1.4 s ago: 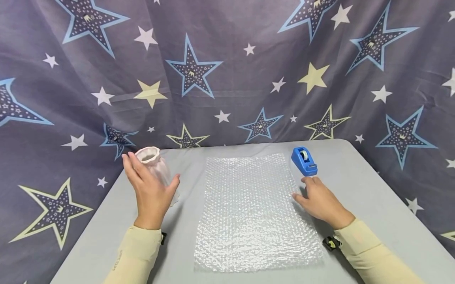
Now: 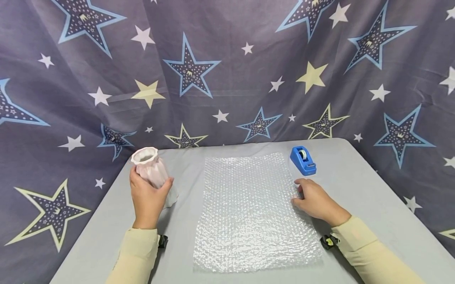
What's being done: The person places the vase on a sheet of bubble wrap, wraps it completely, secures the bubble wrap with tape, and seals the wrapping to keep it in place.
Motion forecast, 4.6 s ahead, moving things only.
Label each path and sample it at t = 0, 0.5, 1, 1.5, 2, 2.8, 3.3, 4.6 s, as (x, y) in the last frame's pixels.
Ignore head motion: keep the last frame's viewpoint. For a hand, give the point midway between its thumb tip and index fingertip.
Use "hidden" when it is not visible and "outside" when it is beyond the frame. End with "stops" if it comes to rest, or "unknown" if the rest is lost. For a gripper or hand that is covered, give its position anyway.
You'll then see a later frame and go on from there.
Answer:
pale pink ribbed vase: (156, 175) (156, 176) (156, 176) (160, 176) (165, 177) (186, 177) (199, 180) (224, 194)
left hand: (150, 171) (150, 172) (150, 172) (155, 171) (161, 171) (185, 173) (197, 178) (220, 191)

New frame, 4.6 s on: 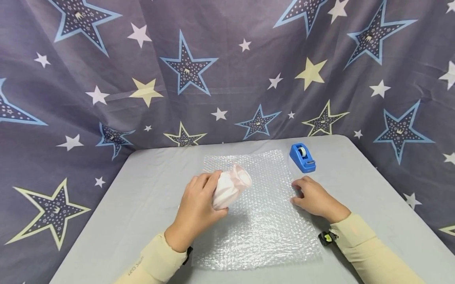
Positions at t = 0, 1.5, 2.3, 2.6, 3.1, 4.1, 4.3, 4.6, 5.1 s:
pale pink ribbed vase: (222, 192) (237, 215) (245, 221) (248, 224) (251, 228) (258, 235) stops
left hand: (218, 189) (242, 210) (251, 218) (255, 221) (258, 225) (266, 232) (267, 232) stops

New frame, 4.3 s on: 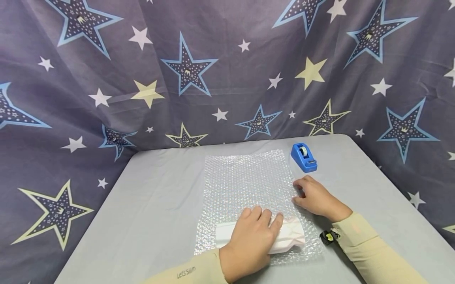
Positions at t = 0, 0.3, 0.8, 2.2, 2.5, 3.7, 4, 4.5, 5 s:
left hand: (268, 232) (269, 233) (270, 233) (247, 238) (244, 242) (243, 240) (243, 238) (244, 237) (240, 233)
right hand: (287, 191) (287, 191) (287, 191) (268, 213) (262, 230) (263, 238) stops

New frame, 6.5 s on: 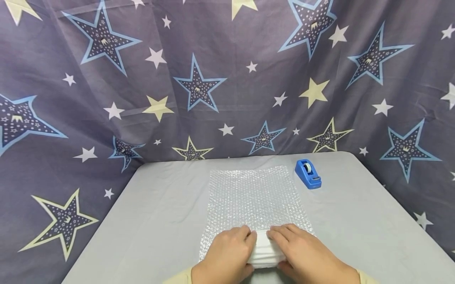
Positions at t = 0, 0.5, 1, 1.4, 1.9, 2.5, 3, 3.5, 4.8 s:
pale pink ribbed vase: (262, 248) (262, 246) (262, 244) (262, 244) (261, 243) (261, 241) stops
left hand: (248, 250) (247, 249) (246, 246) (246, 244) (247, 243) (246, 241) (244, 240) (247, 248) (250, 244)
right hand: (268, 248) (267, 243) (267, 241) (264, 244) (262, 245) (260, 240) (260, 239) (259, 237) (259, 233)

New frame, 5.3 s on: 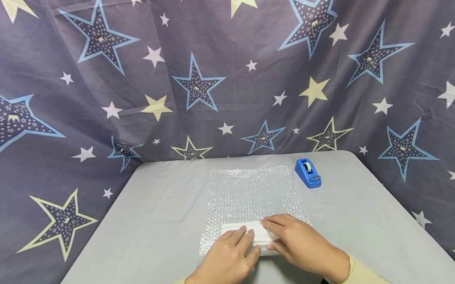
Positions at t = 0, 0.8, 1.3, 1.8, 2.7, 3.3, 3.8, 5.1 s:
pale pink ribbed vase: (261, 237) (260, 236) (261, 235) (261, 234) (260, 232) (261, 230) stops
left hand: (251, 247) (248, 243) (245, 240) (245, 242) (247, 240) (246, 239) (246, 238) (246, 233)
right hand: (259, 231) (259, 231) (263, 237) (266, 244) (266, 242) (265, 239) (264, 238) (263, 232)

